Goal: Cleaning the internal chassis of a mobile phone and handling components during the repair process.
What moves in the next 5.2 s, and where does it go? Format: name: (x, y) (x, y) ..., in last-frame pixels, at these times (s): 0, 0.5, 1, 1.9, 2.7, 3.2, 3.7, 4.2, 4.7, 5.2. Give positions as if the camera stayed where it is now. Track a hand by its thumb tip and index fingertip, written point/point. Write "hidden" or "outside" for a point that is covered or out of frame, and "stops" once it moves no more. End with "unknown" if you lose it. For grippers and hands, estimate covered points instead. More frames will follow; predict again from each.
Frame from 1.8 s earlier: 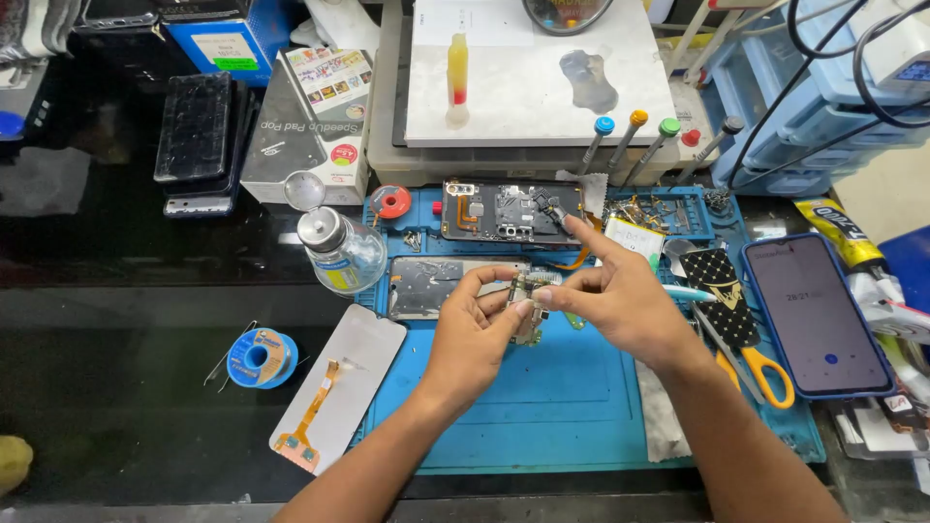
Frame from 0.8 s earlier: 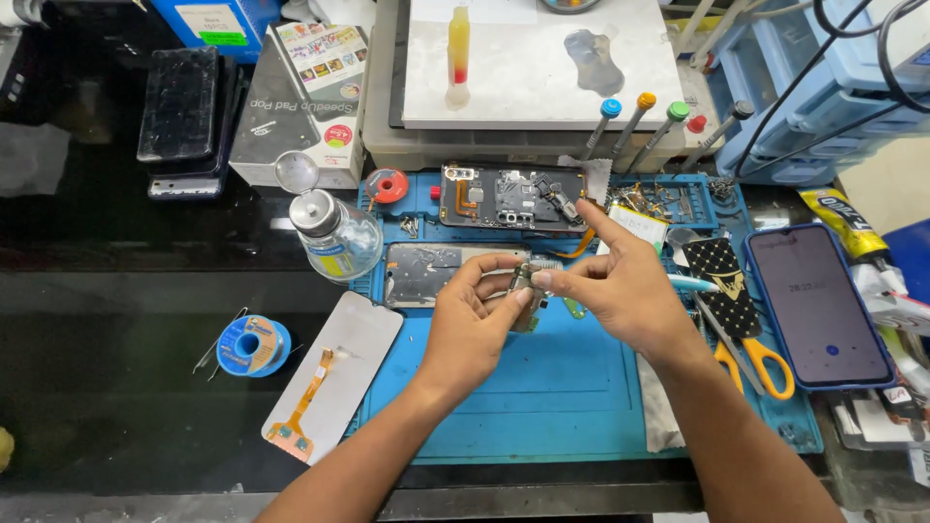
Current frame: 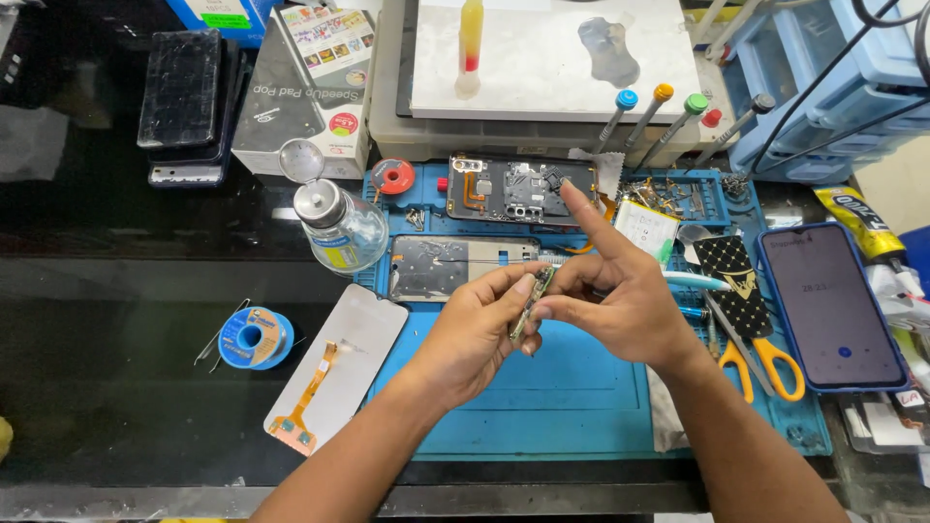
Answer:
green phone motherboard: (530, 304) (525, 302) (528, 303) (526, 289) stops
left hand: (531, 278)/(548, 270) (528, 269)/(549, 268) (530, 271)/(558, 270) (525, 270)/(529, 241) (530, 285)/(528, 252) (531, 285)/(532, 256) (535, 289)/(541, 263) (532, 288)/(540, 260) (531, 287)/(534, 258) (524, 277)/(523, 251)
right hand: (536, 310)/(566, 186) (540, 314)/(567, 185) (534, 306)/(564, 184) (579, 286)/(601, 174) (560, 277)/(598, 177) (544, 280)/(592, 182) (541, 277)/(589, 183) (540, 278)/(588, 186) (543, 276)/(595, 180) (565, 277)/(596, 183)

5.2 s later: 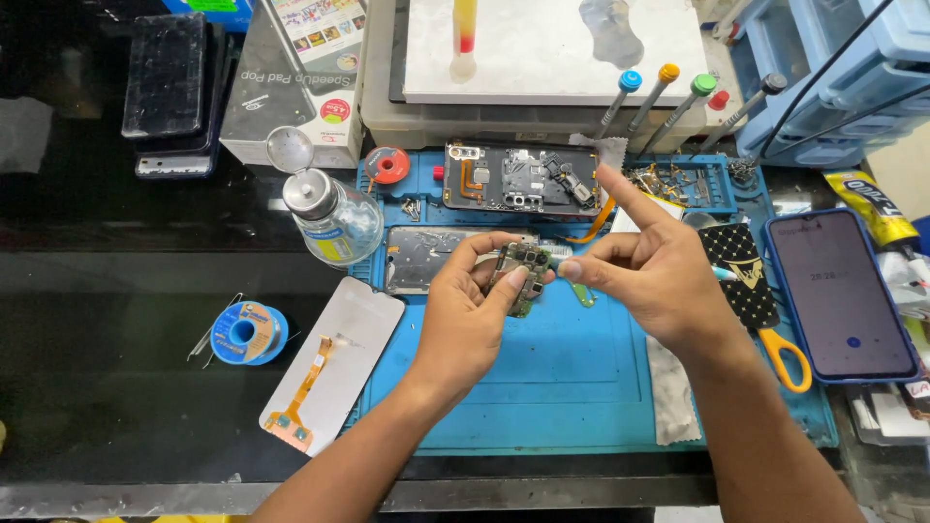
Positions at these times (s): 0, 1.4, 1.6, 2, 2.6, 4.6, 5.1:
green phone motherboard: (523, 276) (523, 278) (522, 280) (522, 278) (525, 283) (485, 261) (491, 258)
left hand: (524, 269)/(523, 242) (529, 278)/(529, 251) (528, 280)/(529, 253) (529, 277)/(526, 245) (531, 279)/(530, 249) (485, 253)/(489, 242) (482, 251)/(480, 243)
right hand: (567, 269)/(599, 170) (541, 267)/(586, 179) (540, 269)/(586, 178) (547, 269)/(580, 178) (565, 263)/(604, 173) unknown

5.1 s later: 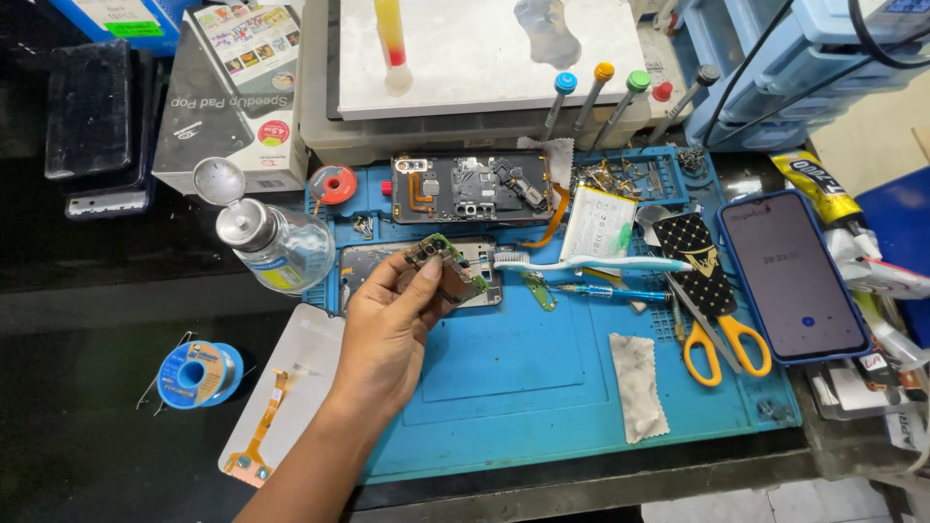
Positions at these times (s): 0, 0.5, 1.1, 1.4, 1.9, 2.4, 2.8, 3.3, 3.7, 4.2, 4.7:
green phone motherboard: (445, 270) (458, 271) (470, 270) (482, 269) (495, 271) (480, 284) (479, 288) (481, 287) (480, 283) (494, 281) (497, 280)
left hand: (433, 265)/(433, 255) (446, 266)/(433, 249) (454, 263)/(447, 248) (438, 253)/(454, 254) (455, 259)/(467, 258) (491, 282)/(486, 266) (492, 295)/(478, 279) (493, 292)/(476, 276) (484, 286)/(472, 275) (458, 267)/(480, 280) (456, 268)/(475, 285)

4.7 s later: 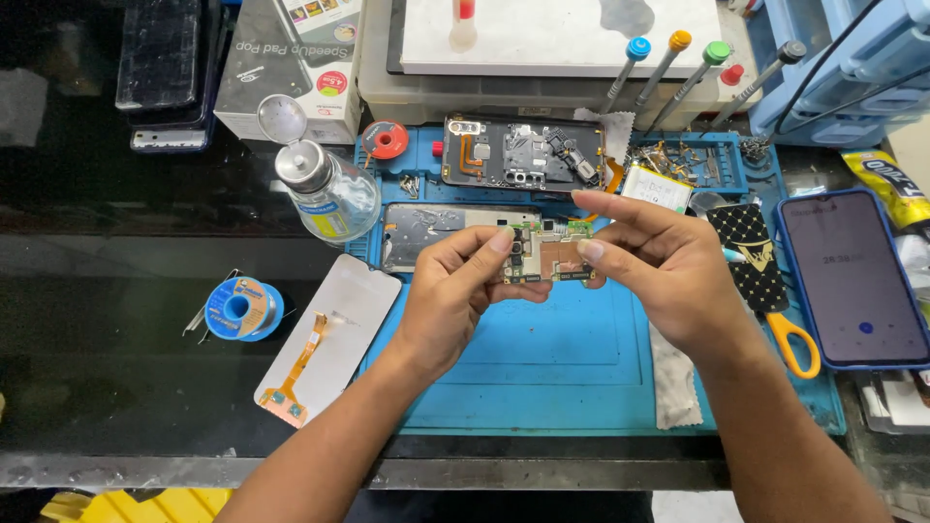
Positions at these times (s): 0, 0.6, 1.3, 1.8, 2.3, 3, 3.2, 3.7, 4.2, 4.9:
green phone motherboard: (548, 250) (548, 248) (533, 259) (595, 197) (648, 182) (618, 213) (628, 206) (640, 193) (523, 224) (463, 223)
black and grey phone chassis: (439, 230) (439, 230) (439, 230) (439, 230) (439, 230) (463, 250) (456, 244) (463, 183) (403, 102) (380, 97)
left hand: (509, 232)/(525, 253) (542, 268)/(535, 242) (527, 251)/(526, 249) (472, 211)/(475, 234) (438, 221)/(427, 178) (442, 285)/(439, 198) (441, 276)/(441, 184) (370, 185)/(487, 120) (449, 97)/(268, 0) (427, 128)/(252, 40)
right hand: (587, 252)/(581, 193) (593, 265)/(585, 217) (567, 277)/(563, 233) (612, 208)/(610, 199) (656, 180)/(652, 162) (633, 207)/(630, 176) (642, 198)/(641, 164) (658, 184)/(657, 154) (540, 217)/(540, 192) (484, 222)/(494, 195)

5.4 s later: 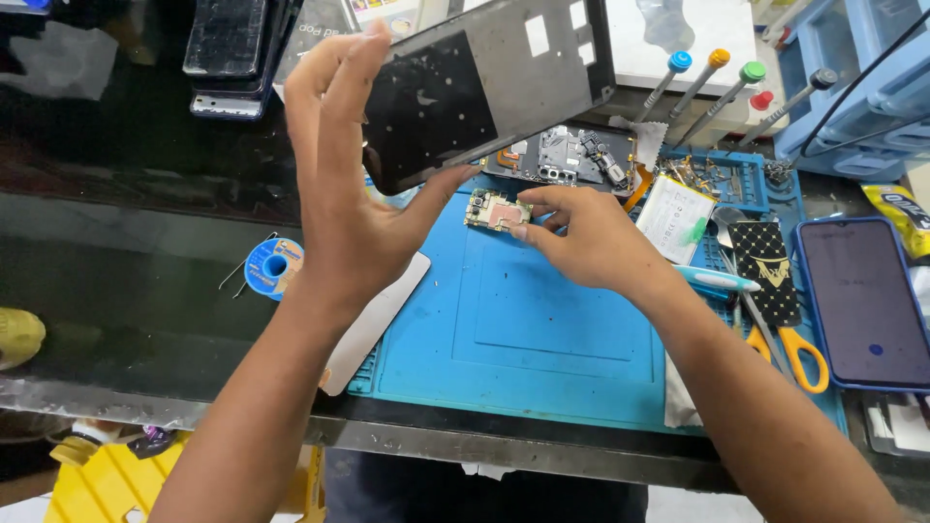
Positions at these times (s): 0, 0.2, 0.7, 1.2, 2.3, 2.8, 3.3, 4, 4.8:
black and grey phone chassis: (482, 87) (493, 118) (533, 228) (568, 254) (569, 277) (571, 275) (587, 263) (571, 262) (499, 300)
white cleaning cloth: (679, 397) (679, 397) (679, 397) (679, 397) (679, 397) (679, 397) (679, 397) (679, 397) (684, 377)
left hand: (474, 155)/(378, 41) (484, 189)/(389, 71) (503, 282)/(365, 139) (501, 249)/(486, 220) (494, 243)/(507, 235) (529, 267)/(511, 231) (527, 250)/(529, 208) (518, 240)/(517, 213) (455, 286)/(452, 259)
right hand: (518, 229)/(519, 198) (522, 234)/(520, 199) (676, 189)/(623, 183) (641, 248)/(633, 231) (636, 269)/(633, 270) (637, 271)/(631, 256) (648, 258)/(643, 249) (632, 262)/(628, 259) (689, 390)/(700, 342)

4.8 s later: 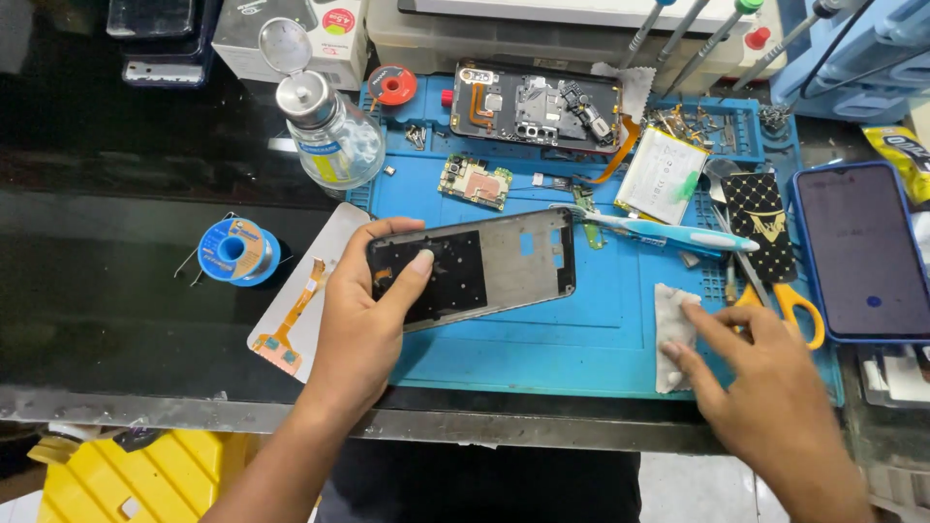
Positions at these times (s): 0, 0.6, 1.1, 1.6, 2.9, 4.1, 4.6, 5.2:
black and grey phone chassis: (472, 267) (343, 246) (331, 221) (307, 219) (306, 211) (314, 216) (342, 242) (332, 263)
white cleaning cloth: (674, 337) (597, 270) (493, 458) (492, 235) (566, 494) (523, 364) (535, 210) (513, 288)
left hand: (426, 254)/(422, 226) (275, 273)/(246, 245) (264, 246)/(232, 216) (233, 252)/(198, 219) (246, 246)/(205, 213) (247, 254)/(204, 219) (271, 272)/(240, 245) (266, 300)/(228, 271)
right hand: (680, 350)/(691, 300) (607, 289)/(618, 295) (508, 423)/(473, 409) (525, 261)/(490, 231) (597, 447)/(557, 438) (547, 343)/(540, 379) (561, 252)/(531, 215) (559, 277)/(520, 264)

